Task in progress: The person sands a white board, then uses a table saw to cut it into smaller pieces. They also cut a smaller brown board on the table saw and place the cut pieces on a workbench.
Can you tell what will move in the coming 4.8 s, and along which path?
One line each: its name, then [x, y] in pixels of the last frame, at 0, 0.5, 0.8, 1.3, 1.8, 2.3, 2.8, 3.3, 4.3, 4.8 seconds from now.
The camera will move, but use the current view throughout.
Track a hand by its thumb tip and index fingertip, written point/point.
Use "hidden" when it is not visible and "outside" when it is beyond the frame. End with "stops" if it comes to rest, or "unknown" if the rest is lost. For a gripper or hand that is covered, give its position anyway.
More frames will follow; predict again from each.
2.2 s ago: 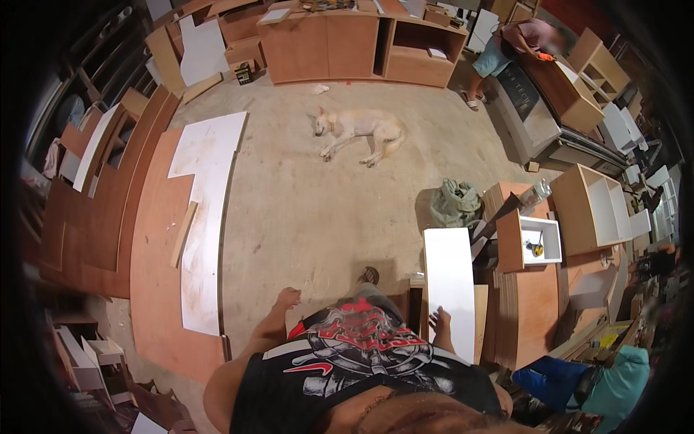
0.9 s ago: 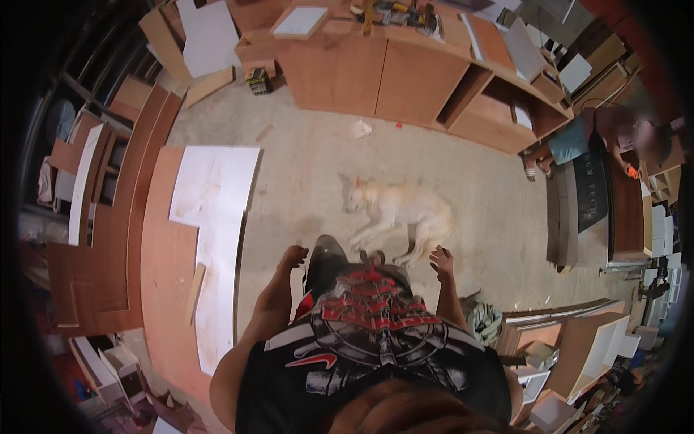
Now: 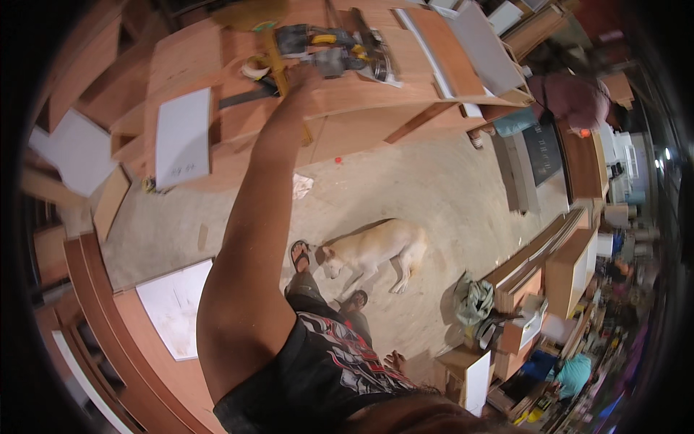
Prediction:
metal try square: [247, 97] [247, 97] [258, 87] [277, 71] [301, 61] [382, 99] [326, 286] [370, 288] [469, 359] [473, 361]
left hand: [320, 78]/[310, 71] [315, 88]/[307, 86] [309, 84]/[298, 82] [298, 46]/[297, 47] [307, 27]/[305, 29] [366, 50]/[366, 47] [341, 264]/[333, 269] [374, 292]/[361, 290] [476, 355]/[464, 355] [481, 357]/[470, 364]
right hand: [394, 349]/[391, 351] [371, 353]/[369, 354] [361, 349]/[356, 351] [349, 361]/[344, 362] [364, 361]/[359, 362] [355, 365]/[349, 366] [381, 370]/[376, 367] [377, 398]/[373, 396] [417, 418]/[413, 416] [468, 416]/[464, 416]

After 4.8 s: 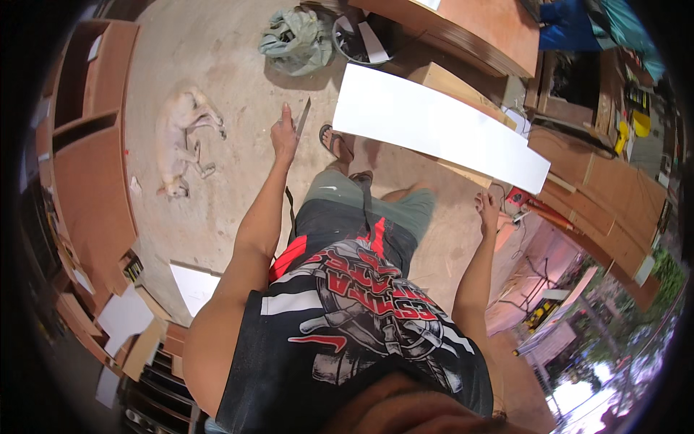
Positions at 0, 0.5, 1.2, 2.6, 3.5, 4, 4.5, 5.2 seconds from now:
metal try square: [301, 119] [307, 124] [322, 109] [296, 107] [301, 130] [363, 100] [372, 99] [369, 94]
long white board: [445, 126] [445, 126] [445, 126] [411, 113] [421, 119] [414, 108] stops
left hand: [285, 107]/[295, 131] [296, 127]/[305, 143] [331, 114]/[335, 127] [296, 114]/[300, 123] [305, 142]/[307, 151] [387, 117]/[380, 122] [395, 108]/[389, 114] [392, 103]/[387, 107]
right hand: [484, 193]/[481, 193] [457, 92]/[457, 93] [351, 81]/[346, 79] [350, 108]/[345, 96] [386, 121]/[383, 107] [362, 73]/[354, 73] [376, 76]/[378, 82] [374, 68]/[376, 75]

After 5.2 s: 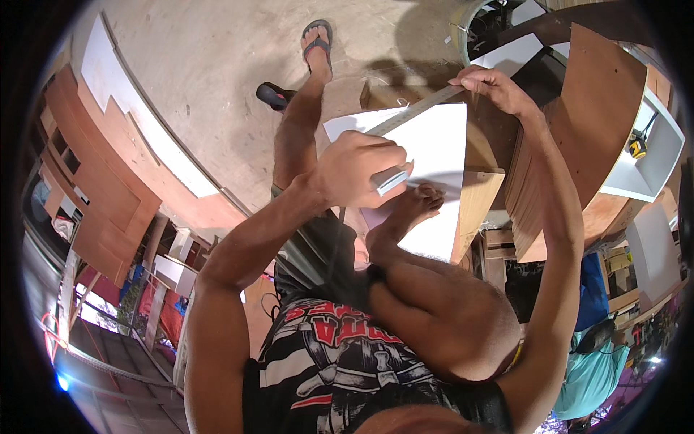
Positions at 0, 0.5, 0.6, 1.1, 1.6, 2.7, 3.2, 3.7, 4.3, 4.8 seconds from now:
metal try square: [401, 117] [407, 115] [399, 115] [385, 117] [375, 113] [359, 134] [358, 139] [351, 137] [337, 128] [334, 123]
left hand: [400, 175]/[387, 174] [405, 184]/[404, 168] [397, 185]/[397, 170] [379, 177]/[376, 172] [375, 175]/[364, 171] [354, 208]/[358, 193] [353, 215]/[355, 199] [355, 208]/[353, 195] [344, 194]/[341, 178] [336, 189]/[333, 179]
right hand: [463, 85]/[452, 86] [470, 88]/[462, 88] [464, 91]/[458, 90] [456, 93]/[448, 92] [448, 88]/[442, 89] [442, 99]/[444, 100] [441, 106]/[438, 103] [437, 99]/[431, 98] [427, 89]/[422, 86] [417, 91]/[415, 89]

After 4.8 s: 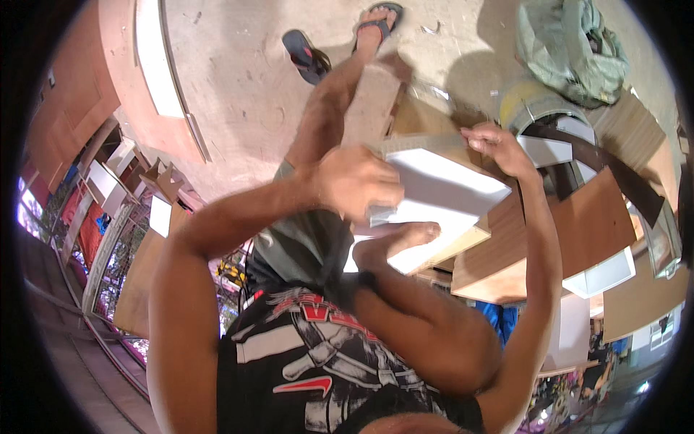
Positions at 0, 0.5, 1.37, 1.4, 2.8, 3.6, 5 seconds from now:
metal try square: [412, 142] [396, 73] [474, 174] [474, 175] [461, 172] [461, 166] [470, 166]
left hand: [382, 205]/[385, 196] [374, 130]/[362, 124] [420, 206]/[436, 161] [422, 196]/[434, 153] [416, 147]/[418, 130] [418, 139]/[415, 128] [433, 137]/[426, 127]
right hand: [471, 141]/[466, 133] [475, 108]/[476, 90] [493, 230]/[509, 228] [492, 231]/[508, 228] [507, 223]/[505, 210] [506, 224]/[507, 210] [510, 212]/[517, 202]

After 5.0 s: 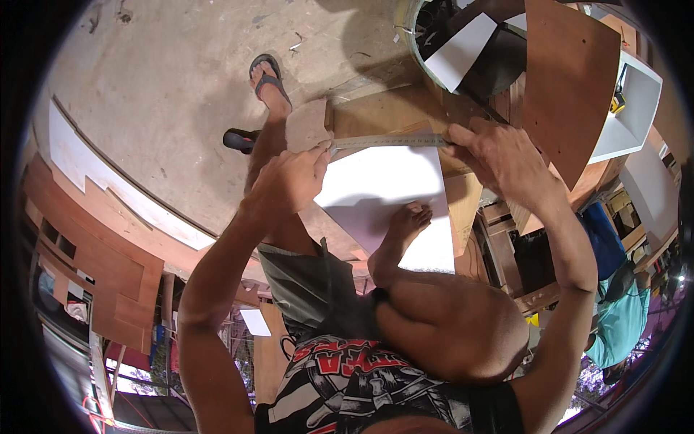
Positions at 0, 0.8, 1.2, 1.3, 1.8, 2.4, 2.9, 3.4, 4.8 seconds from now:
metal try square: [377, 141] [333, 172] [347, 160] [355, 143] [383, 138] [373, 116] [376, 160] [379, 168] [335, 165]
left hand: [326, 149]/[327, 141] [283, 184]/[286, 169] [296, 168]/[301, 153] [303, 165]/[308, 150] [332, 150]/[334, 136] [338, 169]/[327, 145] [373, 239]/[351, 230] [368, 246]/[359, 232] [314, 243]/[306, 239]
right hand: [454, 145]/[457, 128] [416, 196]/[413, 178] [427, 174]/[421, 156] [432, 160]/[427, 146] [469, 149]/[461, 136] [469, 103]/[453, 99] [420, 110]/[410, 111] [396, 122]/[413, 117] [363, 133]/[383, 128]

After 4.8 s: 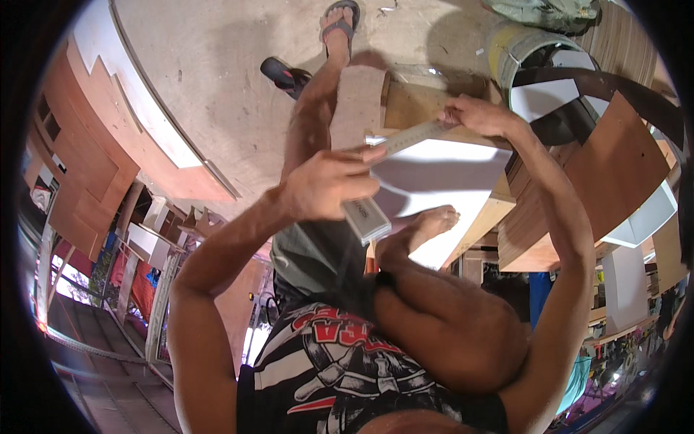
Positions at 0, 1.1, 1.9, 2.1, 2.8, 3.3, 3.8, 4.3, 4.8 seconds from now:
metal try square: [403, 140] [328, 68] [342, 34] [420, 50] [496, 204] [589, 229] stops
long white board: [434, 197] [434, 197] [434, 197] [410, 209] [408, 216] [414, 216] [409, 206] [397, 197] [389, 194]
left hand: [361, 209]/[356, 202] [308, 106]/[303, 99] outside/[295, 3] outside [496, 230]/[503, 211] [528, 232]/[529, 215] [477, 86]/[461, 66] [328, 91]/[321, 86] [249, 122]/[248, 110]
right hand: [437, 123]/[449, 126] [414, 95]/[427, 70] [461, 245]/[457, 236] [412, 217]/[409, 225] [401, 188]/[399, 220] [398, 186]/[398, 220] [404, 191]/[402, 222] [303, 167]/[287, 161] [260, 177]/[263, 155]

